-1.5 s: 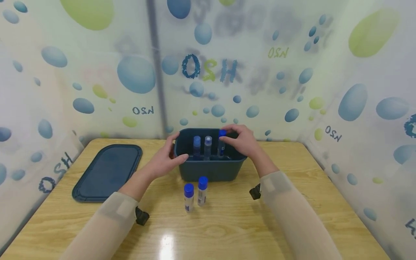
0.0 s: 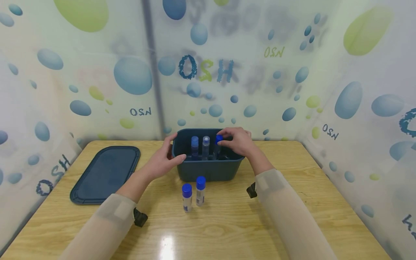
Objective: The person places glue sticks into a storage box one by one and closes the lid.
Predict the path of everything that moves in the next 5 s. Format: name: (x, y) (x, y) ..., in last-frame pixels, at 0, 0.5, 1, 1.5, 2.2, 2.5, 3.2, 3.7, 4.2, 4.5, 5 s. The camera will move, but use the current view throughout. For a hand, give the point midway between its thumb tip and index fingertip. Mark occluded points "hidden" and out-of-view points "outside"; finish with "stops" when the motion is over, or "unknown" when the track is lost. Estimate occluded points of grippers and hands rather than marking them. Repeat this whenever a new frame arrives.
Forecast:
right hand: (215, 138) (215, 137) (215, 136) (216, 135) (221, 127) (222, 134) (222, 165) (211, 180) (202, 181) (198, 181) (196, 183)

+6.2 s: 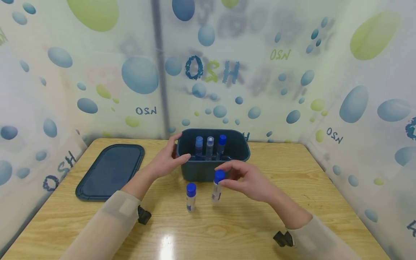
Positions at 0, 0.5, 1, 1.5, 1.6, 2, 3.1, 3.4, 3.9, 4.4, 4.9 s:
blue-capped glue stick: (218, 186) (230, 173) (238, 154) (243, 138) (243, 138) (239, 139) (201, 146) (196, 146) (196, 148) (195, 151) (194, 152)
right hand: (215, 177) (229, 163) (239, 142) (245, 126) (245, 126) (239, 127) (196, 138) (191, 137) (190, 141) (190, 148) (190, 149)

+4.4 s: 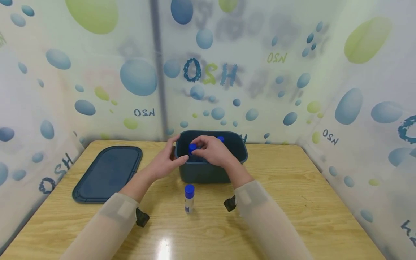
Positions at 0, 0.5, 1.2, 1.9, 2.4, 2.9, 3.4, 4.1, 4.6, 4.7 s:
right hand: (188, 149) (188, 150) (188, 148) (190, 145) (192, 135) (197, 144) (208, 171) (197, 189) (185, 191) (185, 191)

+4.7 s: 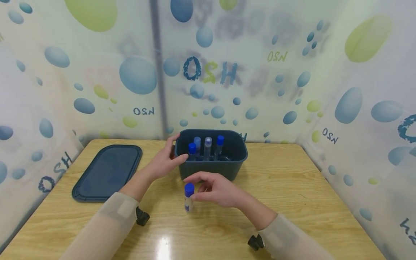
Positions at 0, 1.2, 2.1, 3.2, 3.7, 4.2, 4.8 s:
blue-capped glue stick: (189, 197) (201, 190) (219, 150) (207, 146) (205, 148) (206, 151) (205, 152)
right hand: (185, 190) (197, 181) (217, 139) (204, 135) (201, 139) (201, 145) (201, 148)

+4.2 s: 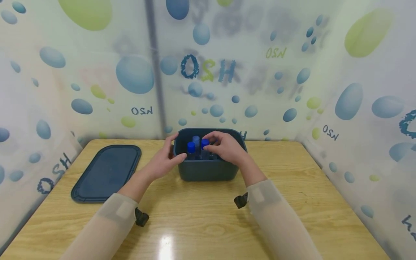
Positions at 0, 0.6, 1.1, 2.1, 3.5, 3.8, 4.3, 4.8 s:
right hand: (200, 144) (200, 147) (200, 147) (202, 143) (232, 140) (241, 143) (238, 146) (238, 147)

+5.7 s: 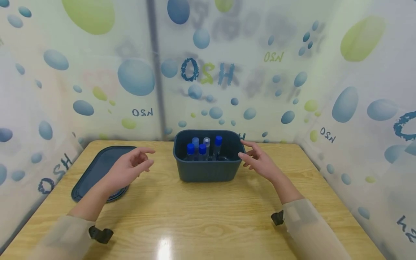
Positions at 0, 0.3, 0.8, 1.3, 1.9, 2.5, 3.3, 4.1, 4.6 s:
dark blue storage box lid: (107, 173) (107, 173) (107, 173) (107, 173) (107, 173) (108, 174) (107, 175) (109, 171) (117, 158)
left hand: (150, 156) (122, 161) (83, 175) (75, 182) (73, 184) (74, 184) (72, 185) (81, 178) (88, 164)

